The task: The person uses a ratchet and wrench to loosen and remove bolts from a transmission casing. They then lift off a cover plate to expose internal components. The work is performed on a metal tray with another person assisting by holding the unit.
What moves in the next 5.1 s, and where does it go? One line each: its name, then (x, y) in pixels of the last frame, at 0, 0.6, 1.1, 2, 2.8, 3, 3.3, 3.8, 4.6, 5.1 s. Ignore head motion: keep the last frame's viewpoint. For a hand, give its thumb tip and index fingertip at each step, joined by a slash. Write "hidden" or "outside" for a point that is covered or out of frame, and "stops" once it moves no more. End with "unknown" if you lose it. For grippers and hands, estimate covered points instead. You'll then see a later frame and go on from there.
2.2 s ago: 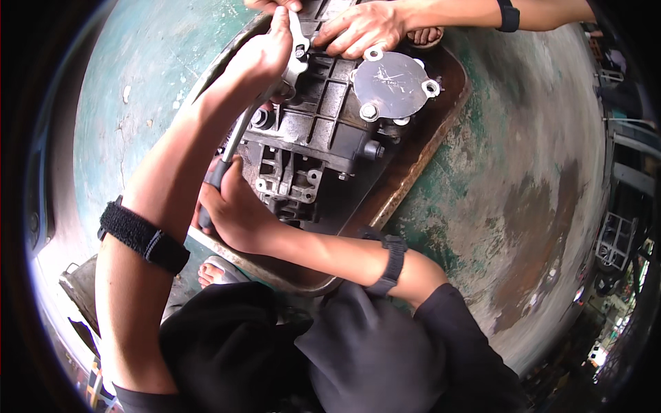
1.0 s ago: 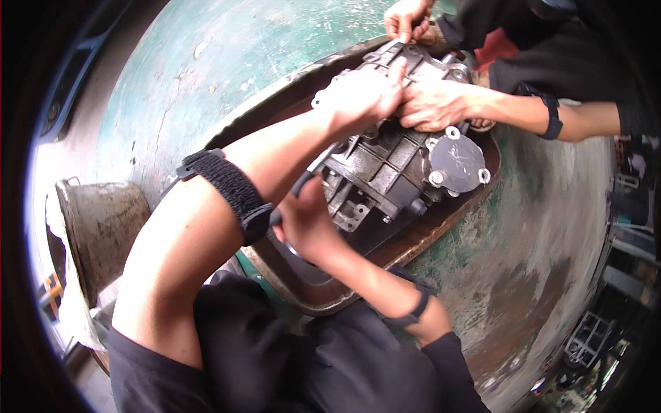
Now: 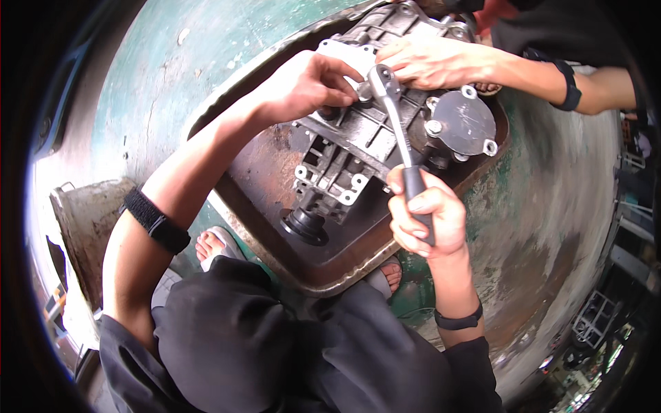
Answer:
ratchet wrench with gray handle: (404, 150) (393, 141) (310, 144) (361, 149) (415, 131) (385, 148) (319, 139) (367, 151) (362, 153) (310, 138)
left hand: (353, 99)/(365, 82) (375, 85)/(382, 67) (371, 80)/(384, 64) (379, 92)/(381, 76) (383, 92)/(392, 82) (377, 94)/(388, 86) (370, 89)/(381, 85) (367, 90)/(378, 81) (374, 86)/(374, 81) (368, 81)/(371, 82)
right hand: (416, 201)/(394, 189) (399, 181)/(376, 178) (297, 145)/(274, 153) (349, 181)/(343, 194) (418, 172)/(417, 182) (379, 189)/(369, 198) (290, 155)/(278, 165) (350, 190)/(344, 200) (348, 194)/(344, 201) (278, 167)/(269, 187)

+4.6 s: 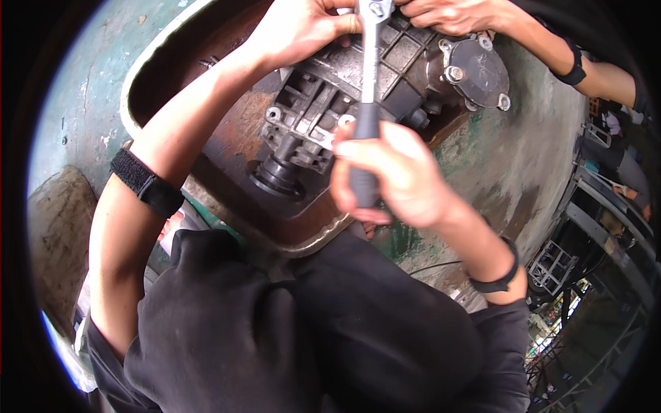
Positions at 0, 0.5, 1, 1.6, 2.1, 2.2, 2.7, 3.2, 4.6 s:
ratchet wrench with gray handle: (369, 91) (301, 69) (420, 92) (412, 92) (288, 70) (328, 83) (302, 84) (416, 95) (444, 72)
left hand: (382, 17)/(380, 12) (375, 10)/(374, 13) (377, 18)/(380, 16) (381, 21)/(383, 16) (378, 14)/(373, 6) (379, 22)/(381, 12) (374, 16)/(371, 9) (381, 19)/(385, 10) (368, 24)/(377, 13)
right hand: (351, 141)/(341, 148) (257, 109)/(244, 137) (418, 142)/(410, 148) (388, 143)/(388, 162) (247, 108)/(241, 136) (287, 121)/(286, 155) (260, 127)/(259, 151) (406, 138)/(402, 147) (461, 129)/(444, 133)

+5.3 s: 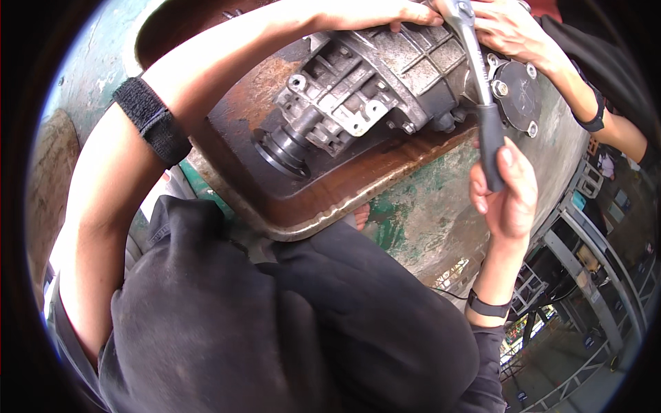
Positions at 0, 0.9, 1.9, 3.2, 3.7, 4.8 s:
ratchet wrench with gray handle: (482, 91) (484, 87) (373, 75) (410, 86) (380, 190) (369, 179)
left hand: (429, 14)/(449, 6) (430, 13)/(445, 6) (420, 8)/(424, 1) (379, 13)/(408, 3) (396, 0)/(412, 3) outside
right hand: (498, 150)/(470, 142) (490, 150)/(470, 128) (323, 160)/(310, 142) (421, 145)/(421, 126) (380, 232)/(378, 218) (361, 233)/(355, 218)

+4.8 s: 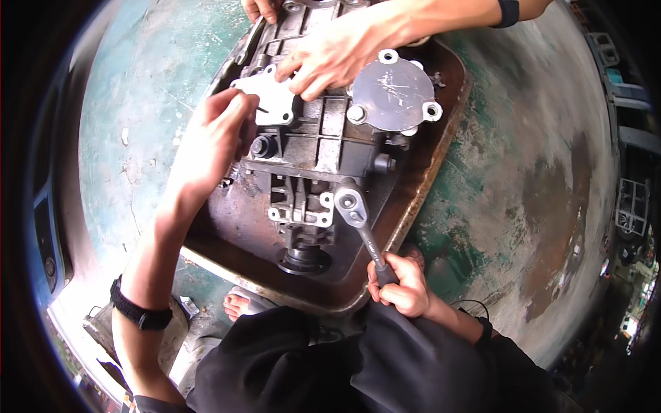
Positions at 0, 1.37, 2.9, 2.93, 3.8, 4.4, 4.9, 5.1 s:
ratchet wrench with gray handle: (370, 244) (379, 237) (327, 321) (325, 323) (333, 324) (333, 319) stops
silver rectangular cover plate: (266, 99) (266, 99) (273, 103) (275, 101) (233, 99) (207, 190) (230, 202) (235, 188)
small dark bolt: (260, 109) (221, 172) hidden hidden hidden hidden hidden hidden
left hand: (251, 105)/(252, 131) (215, 183)/(202, 176) (254, 126)/(286, 66) (259, 124)/(290, 64) (223, 118)/(244, 59) (193, 183)/(203, 148) (210, 186)/(197, 168) (212, 159)/(221, 131)
right hand: (385, 289)/(374, 279) (412, 268)/(408, 262) (369, 321)/(364, 309) (368, 322)/(363, 311) (369, 319)/(364, 310) (370, 314)/(368, 306) stops

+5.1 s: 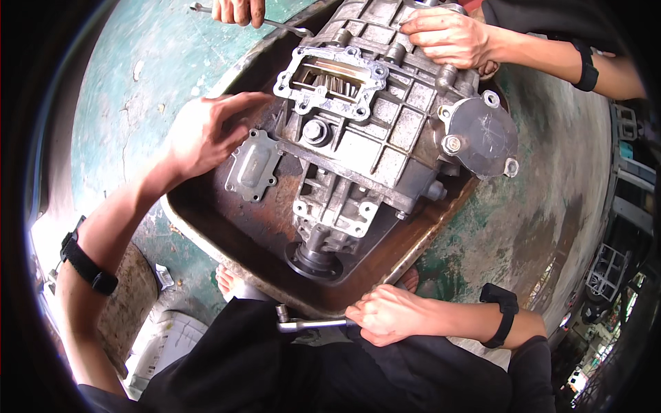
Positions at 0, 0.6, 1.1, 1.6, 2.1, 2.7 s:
ratchet wrench with gray handle: (333, 323) (333, 316) (333, 311) (331, 309) (328, 317) (335, 315)
left hand: (241, 124)/(261, 95) (279, 89)/(338, 77) (285, 98)/(317, 76) (296, 102)/(315, 96) (301, 94)/(320, 92) (273, 97)/(322, 77)
right hand: (368, 323)/(369, 316) (368, 317)/(367, 308) (370, 313)/(372, 304) (368, 312)/(371, 302) (365, 318)/(363, 309) (370, 315)/(369, 307)

